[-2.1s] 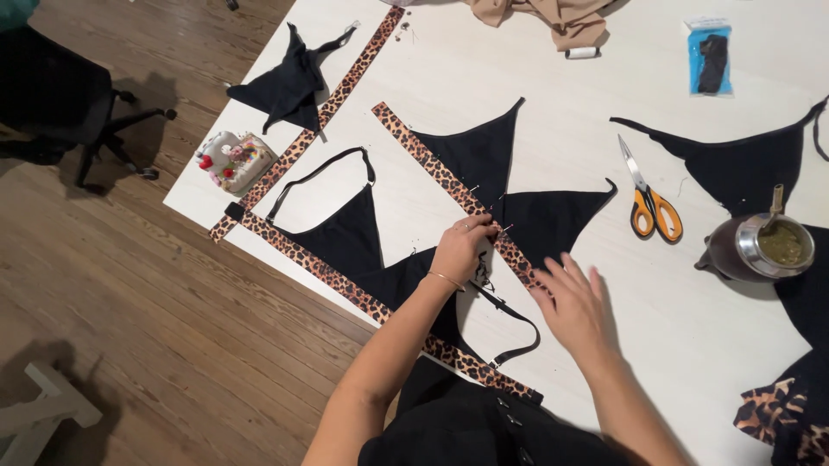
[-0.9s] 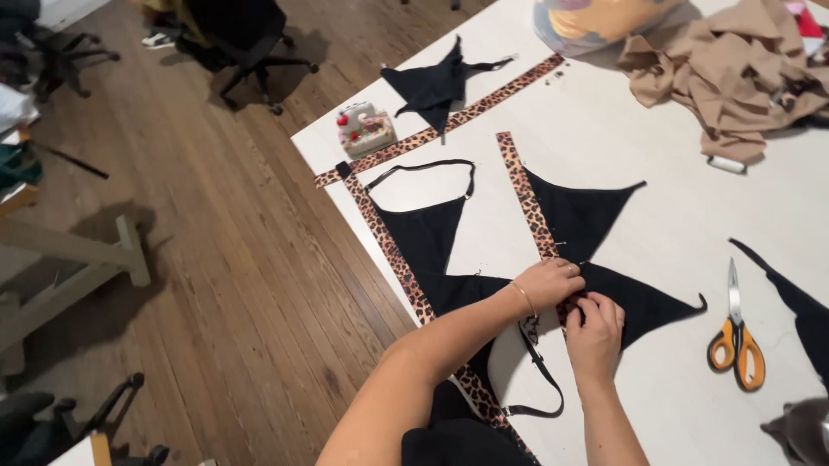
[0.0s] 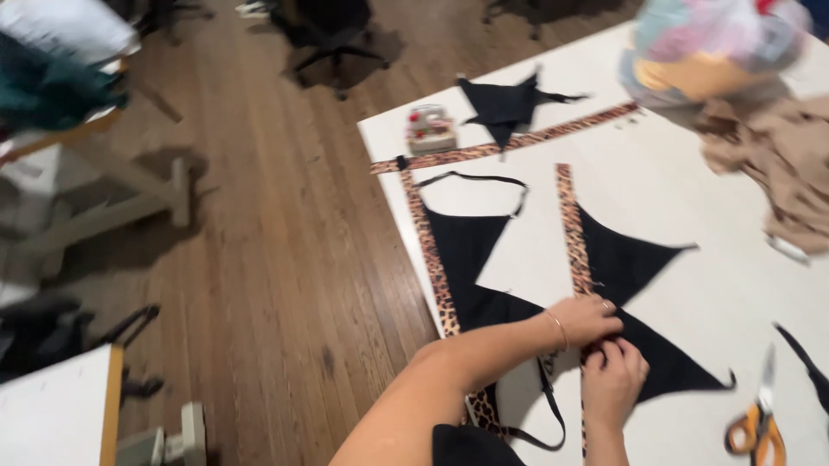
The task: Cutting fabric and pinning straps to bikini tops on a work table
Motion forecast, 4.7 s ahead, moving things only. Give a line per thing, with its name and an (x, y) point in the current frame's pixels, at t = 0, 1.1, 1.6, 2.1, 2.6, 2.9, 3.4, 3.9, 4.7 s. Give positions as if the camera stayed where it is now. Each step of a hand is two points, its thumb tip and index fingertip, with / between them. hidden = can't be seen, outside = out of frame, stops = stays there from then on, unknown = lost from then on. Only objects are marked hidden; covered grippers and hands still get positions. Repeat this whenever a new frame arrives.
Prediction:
black bikini top with pinned leopard band: (609, 308) (604, 310) (605, 312) (605, 313) (610, 314) (610, 314) (610, 314) (609, 312) (616, 325)
black and leopard bikini top with straps: (464, 291) (464, 291) (464, 291) (464, 291) (464, 291) (464, 291) (464, 291) (464, 291) (472, 276)
left hand: (611, 332)/(614, 326) (582, 339)/(597, 339) (583, 339)/(599, 338) (578, 339)/(595, 337) (547, 345)/(554, 337) (487, 379)/(516, 378) outside/(420, 447) outside/(488, 462) (541, 445)/(557, 439)
right hand: (603, 350)/(601, 339) (599, 351)/(597, 343) (597, 351)/(598, 343) (598, 348)/(600, 343) (572, 385)/(549, 350) (539, 441)/(483, 370) outside/(459, 414) (575, 430)/(588, 397) (600, 459)/(604, 430)

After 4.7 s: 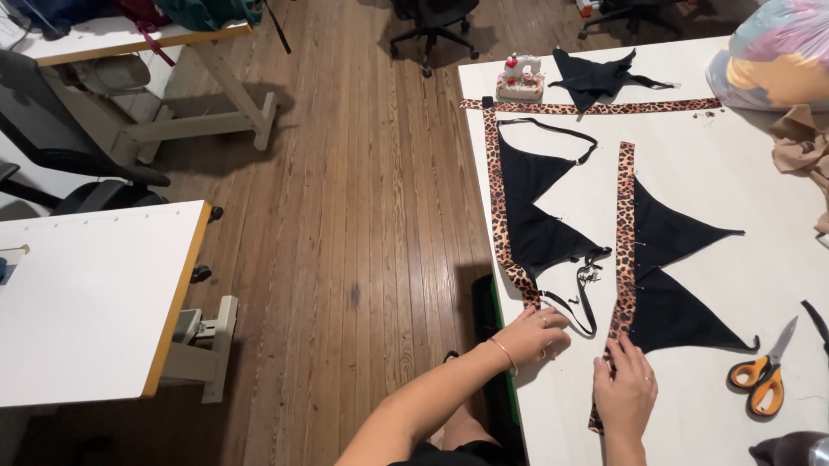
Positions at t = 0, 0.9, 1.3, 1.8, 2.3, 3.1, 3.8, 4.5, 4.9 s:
black bikini top with pinned leopard band: (642, 269) (649, 278) (652, 280) (650, 276) (645, 310) (618, 349) (609, 352) stops
left hand: (548, 350)/(564, 346) (565, 327)/(570, 326) (559, 301)/(566, 314) outside (577, 376)/(593, 378) (589, 394)/(608, 364) (581, 395)/(599, 363) (590, 405)/(602, 362) (598, 384)/(590, 352)
right hand: (599, 362)/(609, 341) (608, 359)/(619, 343) (610, 362)/(619, 346) (611, 362)/(619, 346) (599, 410)/(610, 397) (594, 431)/(593, 415) (659, 426)/(680, 411) (693, 445)/(684, 426) (617, 377)/(615, 368)

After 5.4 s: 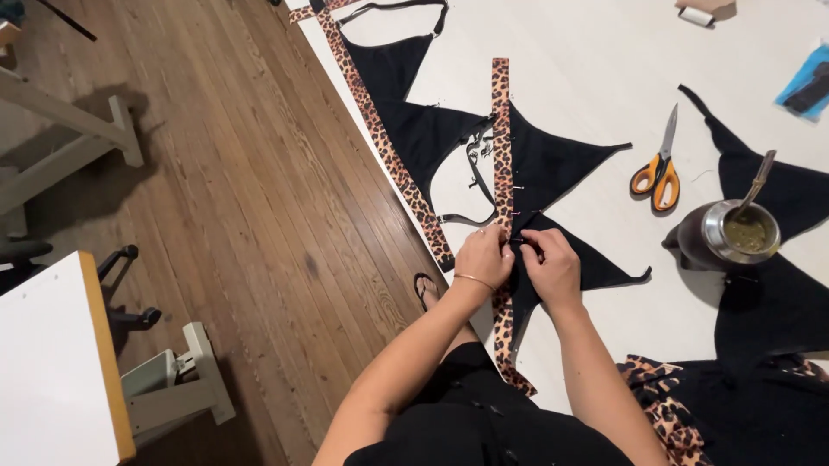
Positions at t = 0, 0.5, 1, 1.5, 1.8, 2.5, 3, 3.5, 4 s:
left hand: (508, 246)/(500, 237) (507, 238)/(506, 239) (508, 249)/(509, 229) (515, 251)/(521, 228) (515, 248)/(521, 229) (514, 245)/(514, 241) (519, 229)/(519, 235) (520, 227)/(521, 231) (523, 222)/(529, 227)
right hand: (523, 244)/(524, 233) (520, 239)/(522, 234) (520, 241)/(521, 237) (503, 298)/(502, 290) stops

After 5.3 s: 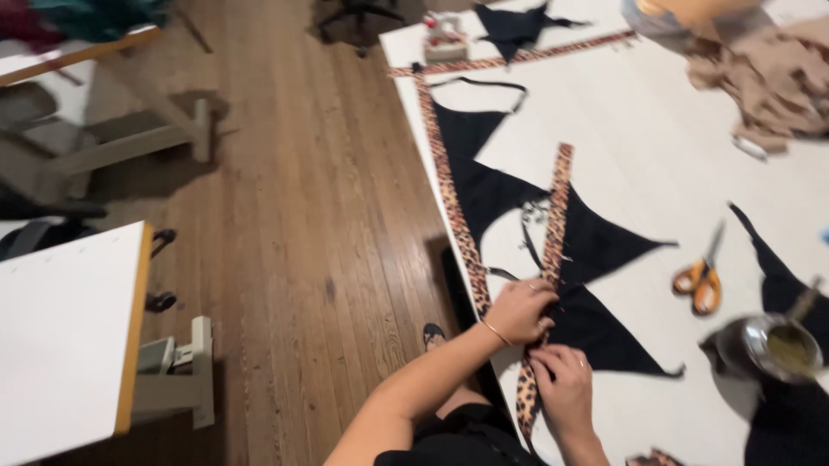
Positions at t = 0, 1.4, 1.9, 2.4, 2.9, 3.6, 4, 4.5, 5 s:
left hand: (550, 323)/(557, 299) (526, 287)/(532, 279) (547, 300)/(540, 299) (548, 304)/(537, 307) (551, 307)/(542, 309) (539, 295)/(537, 305) (540, 301)/(537, 300) (546, 308)/(534, 314) (548, 308)/(536, 313)
right hand: (535, 361)/(531, 351) (564, 297)/(564, 300) (564, 301)/(565, 305) stops

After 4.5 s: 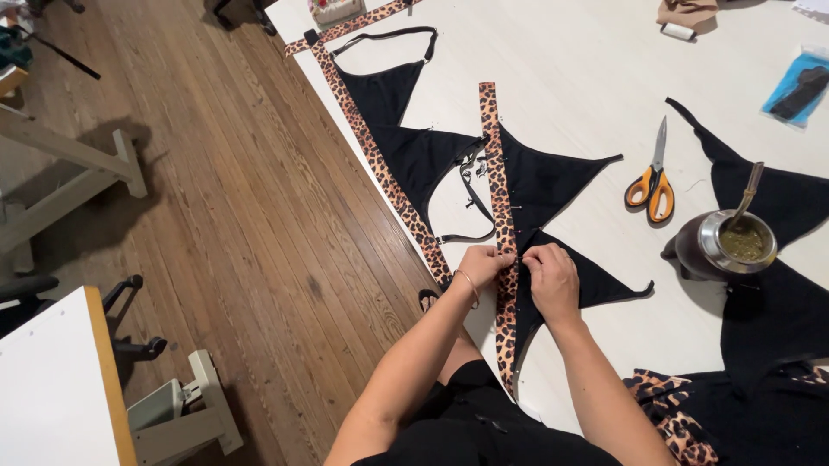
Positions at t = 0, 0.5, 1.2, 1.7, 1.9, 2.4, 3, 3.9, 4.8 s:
left hand: (513, 257)/(503, 266) (515, 256)/(505, 263) (520, 252)/(514, 257) (512, 255)/(506, 259) (514, 255)/(509, 259) (512, 253)/(506, 253) (515, 252)/(507, 249) (517, 250)/(509, 249) (509, 258)/(510, 260)

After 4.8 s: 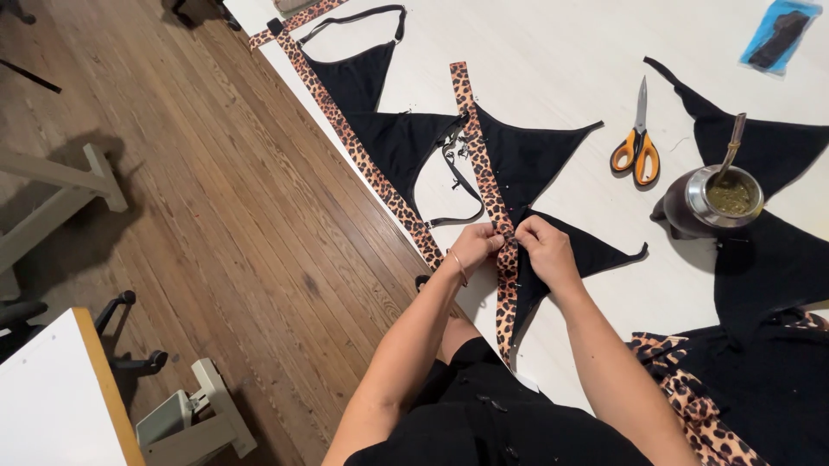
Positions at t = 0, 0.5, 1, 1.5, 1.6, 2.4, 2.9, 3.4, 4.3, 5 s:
black bikini top with pinned leopard band: (516, 217) (518, 215) (517, 219) (519, 221) (520, 222) (518, 213) (538, 206) (538, 207) (533, 155) (527, 185)
black and leopard bikini top with straps: (369, 120) (369, 120) (369, 120) (369, 120) (369, 120) (369, 120) (357, 101) (351, 80) stops
left hand: (502, 240)/(503, 241) (515, 241)/(509, 241) (522, 240)/(514, 236) (519, 238)/(512, 237) (513, 239)/(503, 248) (506, 232)/(503, 236) (468, 181)/(461, 149) (459, 126)/(474, 110) outside (459, 52)/(458, 47)
right hand: (518, 232)/(517, 237) (534, 228)/(525, 217) (520, 239)/(513, 234) (519, 240)/(517, 238) (522, 242)/(519, 242) (502, 288)/(502, 276) (537, 288)/(539, 273) (554, 327)/(578, 313) (656, 376)/(662, 376) (645, 305)/(646, 311)

